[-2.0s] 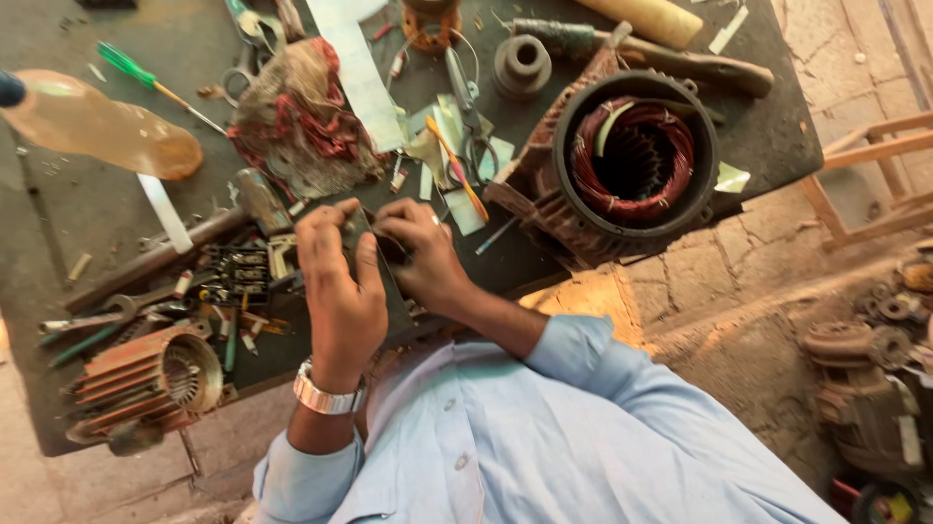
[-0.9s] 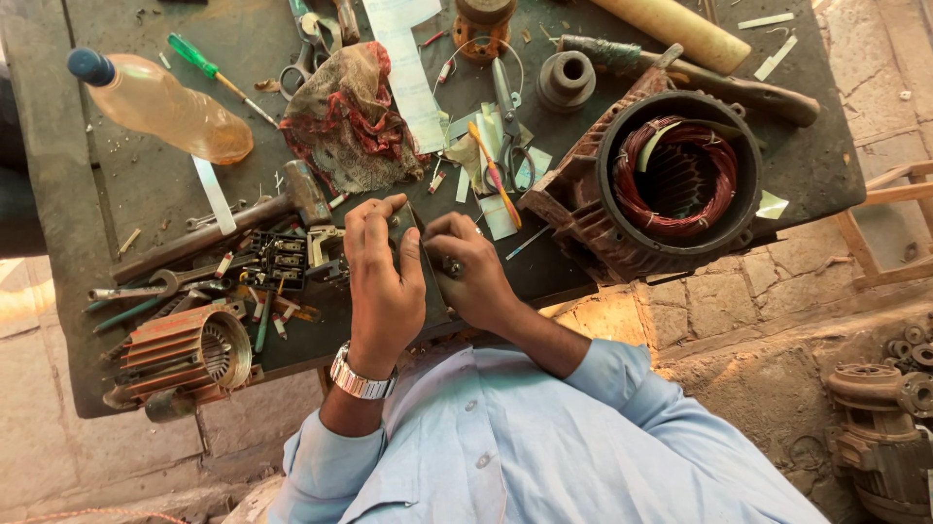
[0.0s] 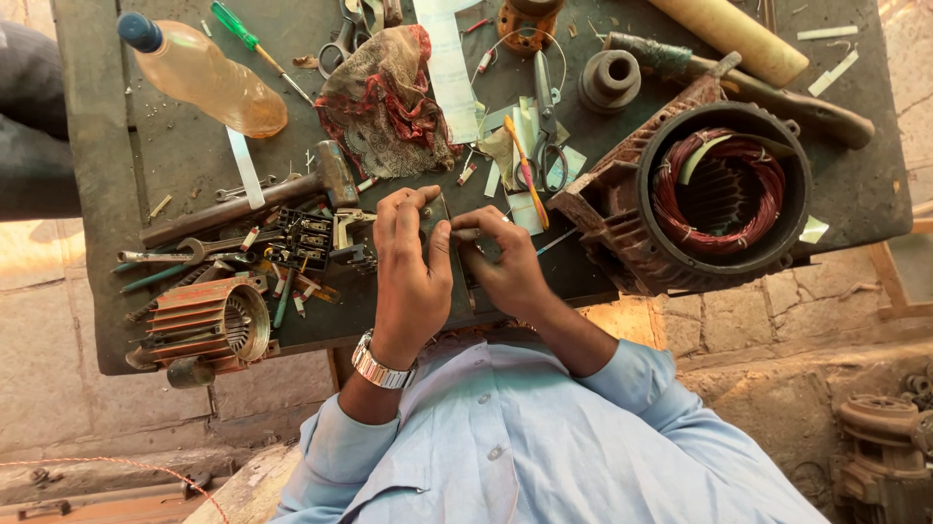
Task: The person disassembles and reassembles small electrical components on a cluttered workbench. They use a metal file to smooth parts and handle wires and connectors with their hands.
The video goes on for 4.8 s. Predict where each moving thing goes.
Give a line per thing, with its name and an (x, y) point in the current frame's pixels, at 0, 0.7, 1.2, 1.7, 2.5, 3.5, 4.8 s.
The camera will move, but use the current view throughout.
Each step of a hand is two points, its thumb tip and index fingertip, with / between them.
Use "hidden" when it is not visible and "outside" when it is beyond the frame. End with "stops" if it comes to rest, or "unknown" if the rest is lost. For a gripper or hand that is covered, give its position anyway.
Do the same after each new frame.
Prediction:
metal starter box with contactor: (449, 259) (449, 257) (459, 263) (462, 261) (459, 260) (464, 259) (471, 273)

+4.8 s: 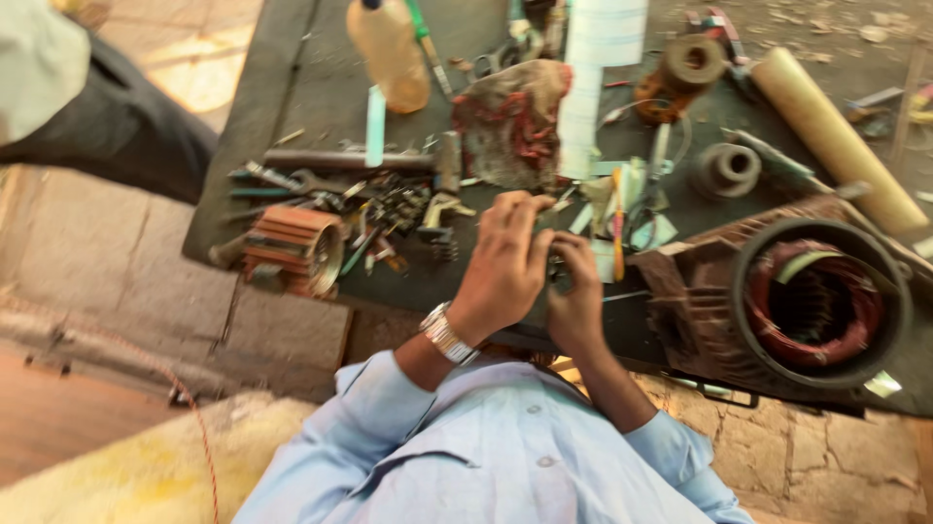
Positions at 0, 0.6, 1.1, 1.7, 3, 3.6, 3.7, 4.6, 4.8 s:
left hand: (547, 227)/(549, 195) (543, 226)/(545, 193) (545, 223)/(546, 190) (547, 227)/(549, 194) (545, 233)/(548, 199) (545, 232)/(549, 200) (544, 234)/(549, 201) (550, 238)/(554, 204) (560, 249)/(563, 205)
right hand: (541, 264)/(540, 236) (528, 254)/(533, 231) (535, 257)/(538, 235) (521, 282)/(522, 257) (525, 254)/(527, 231) (527, 263)/(528, 232) (540, 243)/(531, 231) (546, 239)/(531, 241) (569, 230)/(539, 221)

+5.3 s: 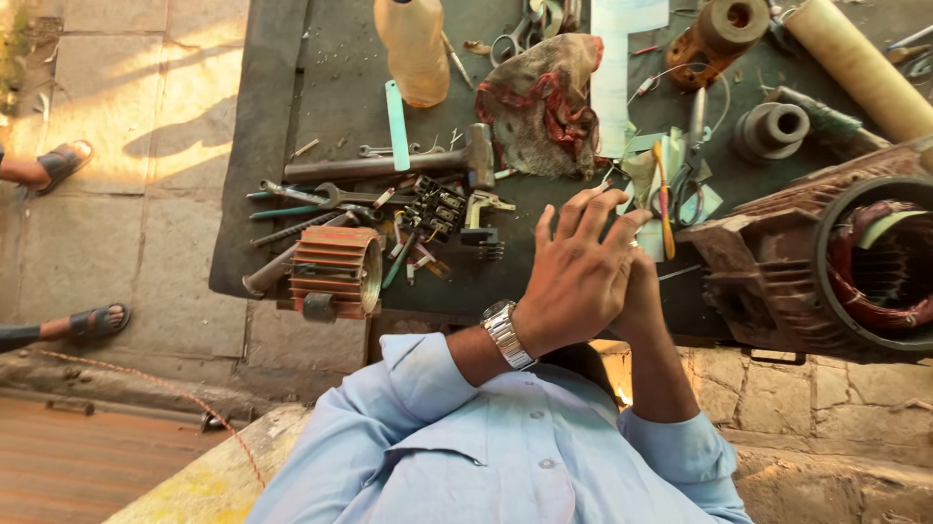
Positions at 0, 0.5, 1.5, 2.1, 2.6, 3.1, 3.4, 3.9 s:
right hand: (621, 244)/(589, 234) (632, 233)/(598, 206) (612, 233)/(585, 232) (603, 234)/(582, 230) (611, 230)/(584, 230) (616, 233)/(590, 234) (616, 233)/(589, 232) (605, 240)/(589, 231)

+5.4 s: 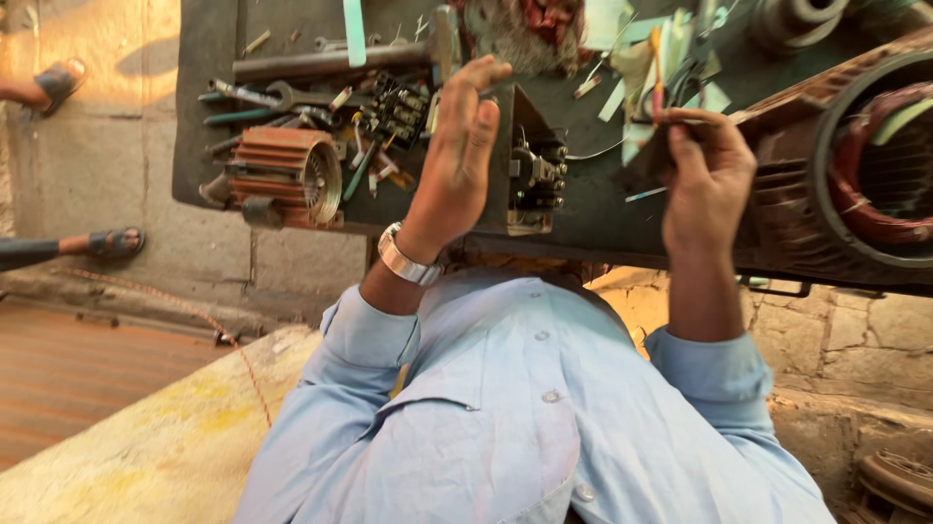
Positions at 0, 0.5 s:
dark piece of sandpaper: (650, 157) (647, 191)
left hand: (490, 109)/(505, 69) (501, 140)/(466, 74)
right hand: (671, 129)/(678, 115) (660, 169)/(657, 156)

